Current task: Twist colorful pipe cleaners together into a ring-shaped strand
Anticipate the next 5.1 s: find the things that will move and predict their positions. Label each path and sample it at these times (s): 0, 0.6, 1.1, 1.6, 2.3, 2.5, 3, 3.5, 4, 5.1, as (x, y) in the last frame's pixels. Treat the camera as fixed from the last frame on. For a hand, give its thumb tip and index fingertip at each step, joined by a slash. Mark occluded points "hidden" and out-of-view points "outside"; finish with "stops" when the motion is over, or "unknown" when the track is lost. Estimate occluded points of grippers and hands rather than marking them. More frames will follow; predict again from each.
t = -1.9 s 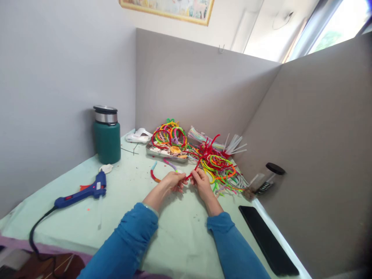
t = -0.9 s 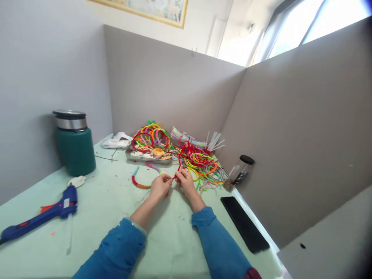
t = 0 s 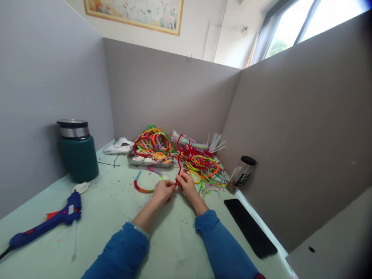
red pipe cleaner: (180, 170) (178, 169) (181, 168) (188, 156) (189, 176) (190, 177) (181, 177) (181, 177) hidden hidden
clear bag of pastel pipe cleaners: (188, 141) (188, 141) (188, 141) (188, 141) (189, 142) (181, 130) (179, 155) (164, 191) (162, 204) (165, 227)
white paper label card: hidden hidden hidden hidden hidden hidden hidden hidden (187, 153) (177, 179)
left hand: (175, 186)/(176, 189) (174, 185)/(175, 186) (179, 181)/(179, 184) (184, 161)/(184, 161) (185, 172)/(189, 174) (187, 173)/(191, 175) (168, 149)/(178, 155) (174, 172)/(171, 162) (177, 184)/(182, 180) (178, 180)/(175, 188)

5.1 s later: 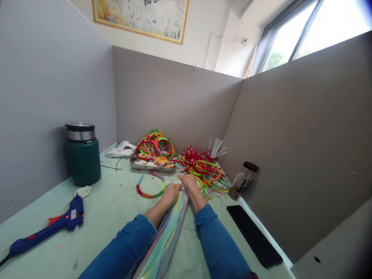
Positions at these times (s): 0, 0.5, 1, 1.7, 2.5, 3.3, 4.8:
white paper label card: (179, 184) (179, 187) (184, 186) (188, 188) (188, 192) (192, 188) (192, 186)
left hand: (180, 184)/(178, 193) (184, 192)/(183, 193) (183, 195)/(185, 194) (183, 194)/(184, 179) (182, 185)/(183, 185) (185, 188)/(188, 186) (182, 181)/(179, 182)

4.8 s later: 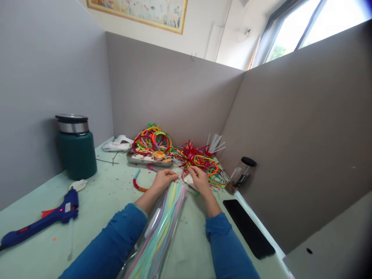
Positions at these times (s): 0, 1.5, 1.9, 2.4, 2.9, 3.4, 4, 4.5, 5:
clear bag of pastel pipe cleaners: (162, 229) (167, 160) (153, 161) (157, 163) (159, 163) (158, 161) (157, 162) (151, 160) (149, 157)
white paper label card: (189, 181) (181, 187) stops
pale pink pipe cleaner: hidden hidden hidden hidden hidden hidden hidden (194, 167) (197, 151)
left hand: (179, 176)/(176, 177) (171, 178)/(172, 169) (163, 167)/(163, 162) (164, 168)/(164, 162) (168, 169)/(166, 164) (169, 170)/(168, 165) (170, 171)/(166, 165) (163, 166)/(159, 161) (161, 166)/(159, 161)
right hand: (191, 171)/(188, 170) (204, 170)/(206, 175) (183, 181)/(178, 175) (184, 176)/(181, 172) (178, 180)/(175, 179) (176, 181)/(176, 182) (177, 179)/(178, 181) (225, 170)/(225, 175) (226, 172)/(227, 173)

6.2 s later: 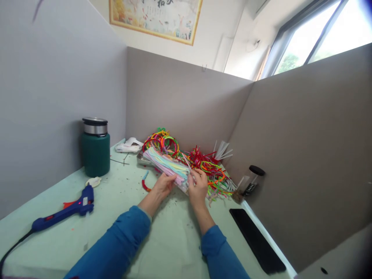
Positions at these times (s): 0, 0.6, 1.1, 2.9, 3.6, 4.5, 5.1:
pale yellow pipe cleaner: hidden hidden hidden (273, 137) (183, 164) stops
left hand: (178, 176)/(177, 169) (176, 174)/(176, 166) (178, 174)/(176, 165) (170, 168)/(168, 160) (173, 169)/(173, 162) (178, 174)/(178, 168) (178, 175)/(177, 168)
right hand: (192, 176)/(190, 172) (188, 181)/(185, 179) (188, 180)/(184, 175) (267, 188)/(263, 185) (189, 181)/(185, 177) (190, 174)/(188, 172) (190, 177)/(188, 174)

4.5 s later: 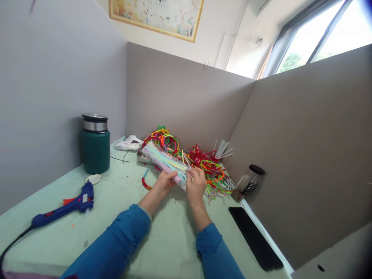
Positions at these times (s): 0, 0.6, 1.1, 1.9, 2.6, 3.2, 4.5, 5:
clear bag of pastel pipe cleaners: (166, 164) (165, 162) (164, 162) (159, 160) (163, 159) (159, 159) (174, 158) (192, 138)
lavender pipe cleaner: hidden hidden hidden hidden (182, 173) (227, 173) hidden hidden
left hand: (178, 172)/(177, 166) (178, 173)/(177, 166) (178, 171)/(180, 167) (172, 167)/(172, 160) (174, 169)/(174, 162) (170, 167)/(169, 161) (177, 169)/(179, 165) (174, 167)/(176, 170)
right hand: (190, 172)/(188, 170) (190, 175)/(188, 172) (189, 175)/(186, 172) (192, 180)/(189, 179) (191, 186)/(190, 183) (259, 194)/(250, 192) (180, 176)/(179, 178) (175, 135)/(176, 137)

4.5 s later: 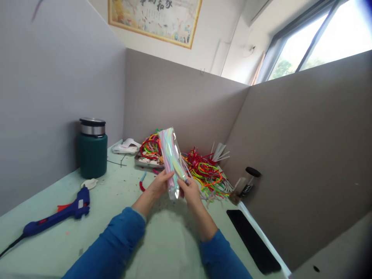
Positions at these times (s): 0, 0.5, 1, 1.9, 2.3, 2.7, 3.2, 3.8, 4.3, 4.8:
clear bag of pastel pipe cleaners: (173, 161) (190, 141) (181, 144) (185, 146) stops
pale yellow pipe cleaner: (185, 171) (185, 171) (185, 171) (185, 171) (185, 171) (185, 171) (185, 171) (187, 173) (159, 189) (161, 191)
lavender pipe cleaner: hidden hidden (163, 163) (184, 175) (187, 174) (170, 195) (187, 174) (197, 179) stops
left hand: (175, 173)/(177, 169) (172, 170)/(174, 174) (175, 170)/(177, 174) (182, 190)/(183, 187) (189, 197)/(190, 191) (181, 214)/(182, 214) (171, 190)/(175, 177) (173, 195)/(175, 194) (185, 218)/(187, 222) (185, 220)/(185, 226)
right hand: (178, 179)/(177, 182) (173, 138)/(174, 140) (184, 141)/(185, 142) (184, 182)/(183, 184) (188, 178)/(186, 180) (182, 198)/(180, 200) (191, 181)/(189, 183) (195, 183)/(194, 184) (170, 196)/(170, 195) (171, 192)/(169, 190)

